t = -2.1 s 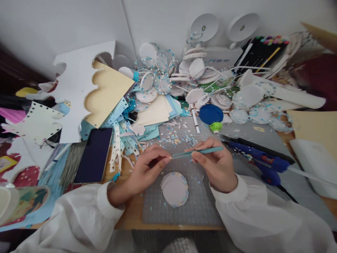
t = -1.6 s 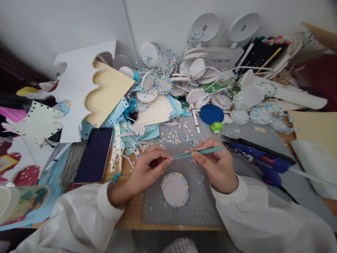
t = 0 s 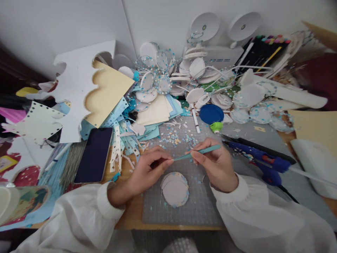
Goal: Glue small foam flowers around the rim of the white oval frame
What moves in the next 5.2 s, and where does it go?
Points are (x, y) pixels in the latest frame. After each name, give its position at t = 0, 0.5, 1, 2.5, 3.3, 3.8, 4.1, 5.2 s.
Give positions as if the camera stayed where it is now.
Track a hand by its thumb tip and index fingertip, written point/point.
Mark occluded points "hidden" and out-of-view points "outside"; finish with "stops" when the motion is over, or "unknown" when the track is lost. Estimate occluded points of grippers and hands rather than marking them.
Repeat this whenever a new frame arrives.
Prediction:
teal tweezers: (197, 153) (192, 152) (207, 148) (155, 184) (192, 156) (189, 157) (186, 161) (193, 148)
left hand: (172, 160)/(174, 163) (173, 162)/(175, 163) (168, 155)/(166, 164) (163, 158)/(164, 175) (147, 144)/(146, 171) (147, 143)/(147, 170) (149, 144)/(152, 165) (172, 162)/(171, 161)
right hand: (191, 153)/(198, 153) (190, 149)/(196, 151) (198, 148)/(207, 150) (283, 188)/(314, 206) (183, 156)/(181, 155) (181, 158)/(177, 159) (179, 162)/(175, 162) (191, 147)/(193, 147)

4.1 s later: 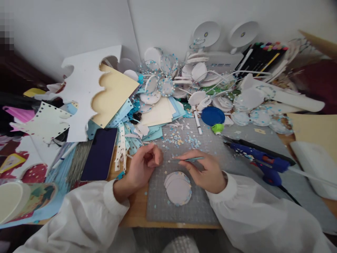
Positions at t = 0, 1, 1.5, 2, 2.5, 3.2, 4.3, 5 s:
teal tweezers: (190, 160) (197, 148) (197, 149) (197, 149) (197, 150) (193, 177) (160, 175) (148, 180)
left hand: (154, 143)/(157, 163) (176, 160)/(174, 160) (176, 159)/(172, 162) (176, 161)/(174, 165) (177, 163)/(175, 167) (171, 158)/(165, 176) (166, 154)/(161, 167) (166, 161)/(158, 172)
right hand: (182, 161)/(179, 161) (195, 146)/(196, 146) (196, 147)/(197, 147) (195, 146)/(196, 147) (196, 147)/(197, 148) (186, 170)/(176, 172) unknown

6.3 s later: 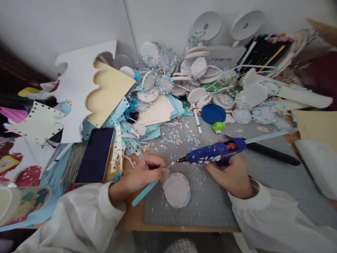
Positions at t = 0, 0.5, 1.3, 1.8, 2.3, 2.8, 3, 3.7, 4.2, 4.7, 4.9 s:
teal tweezers: (150, 187) (151, 188) (157, 186) (159, 184) (164, 188) (221, 149) (221, 149) (224, 147) (209, 155) (205, 157) (204, 157)
blue hot glue gun: (216, 152) (213, 154) (241, 156) (261, 157) stops
white oval frame with wire loops: (176, 190) (176, 190) (176, 190) (176, 190) (176, 190) (176, 190) (178, 191) (179, 183) (175, 186) stops
small pale foam flower: (173, 163) (173, 163) hidden hidden hidden (192, 151) (193, 152) (195, 154) (184, 169) (183, 171) (183, 172)
left hand: (168, 173)/(158, 182) (170, 174)/(159, 184) (169, 165)/(166, 179) (166, 158)/(169, 172) (166, 159)/(151, 171) (173, 173)/(168, 176) (177, 189)/(171, 176) (181, 181)/(177, 174) (182, 178)/(181, 169) (183, 180)/(177, 172) (184, 181)/(178, 172)

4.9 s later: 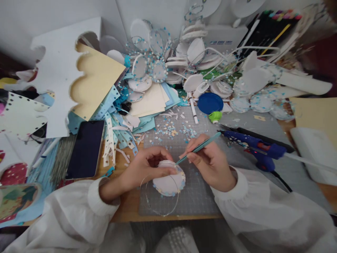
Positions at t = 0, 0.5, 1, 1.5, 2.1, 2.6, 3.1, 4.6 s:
teal tweezers: (199, 148) (199, 149) (196, 146) (201, 136) (202, 134) (201, 134) (198, 134) (194, 141)
left hand: (178, 172)/(172, 164) (177, 169)/(172, 165) (176, 169)/(171, 165) (177, 169)/(174, 164) (173, 166)/(175, 159) (174, 164)/(176, 161) (173, 166)/(176, 160) (169, 149)/(170, 154)
right hand: (188, 153)/(189, 153) (187, 155)/(188, 155) (189, 149)/(189, 148) (196, 136)/(196, 138) (199, 133)/(198, 135) (196, 133)/(194, 136) (194, 134)/(194, 134) (182, 139)/(189, 142)

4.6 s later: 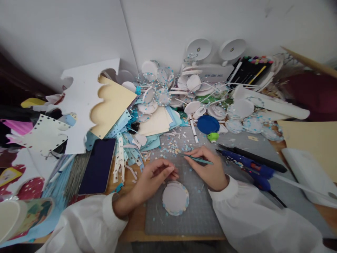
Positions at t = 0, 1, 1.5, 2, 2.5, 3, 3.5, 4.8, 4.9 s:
teal tweezers: (197, 160) (203, 160) (202, 165) (199, 168) (200, 168) (200, 168) (199, 169) (199, 168) (201, 166)
small yellow foam flower: hidden (178, 159) (178, 167) (175, 170) (175, 169) (175, 171) (175, 171) (175, 172) (177, 169)
left hand: (176, 167)/(176, 172) (165, 159)/(169, 165) (171, 169)/(169, 161) (175, 170)/(172, 171) (174, 169)/(173, 174) (177, 172)/(174, 176) stops
right hand: (186, 158)/(193, 160) (194, 160)/(206, 161) (197, 165)/(207, 165) (192, 168)/(203, 168) (192, 168)/(203, 167) (192, 168)/(203, 168) (192, 169)/(204, 168) (193, 167)/(204, 167) (195, 165)/(205, 166)

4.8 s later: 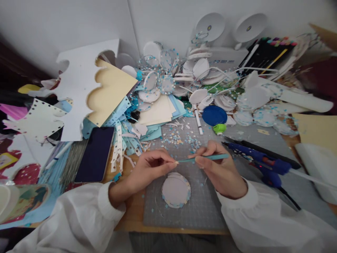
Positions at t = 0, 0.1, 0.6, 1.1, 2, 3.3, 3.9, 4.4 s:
teal tweezers: (204, 159) (205, 157) (209, 186) (209, 174) (205, 164) (203, 160) (210, 154) (205, 175)
small yellow foam flower: (176, 162) (178, 160) (177, 160) (175, 162) (175, 163) (176, 163) (183, 157) (172, 159)
left hand: (178, 165)/(175, 167) (177, 163)/(175, 167) (162, 148)/(158, 171) (174, 165)/(176, 163) (176, 162)/(172, 167) (178, 163)/(172, 168) (172, 156)/(170, 163) (164, 155)/(159, 177)
right hand: (197, 158)/(209, 158) (199, 156)/(211, 157) (200, 177)/(200, 187) (198, 175)/(208, 178) (195, 164)/(210, 164) (196, 160)/(208, 161) (203, 153)/(215, 155) (190, 168)/(199, 175)

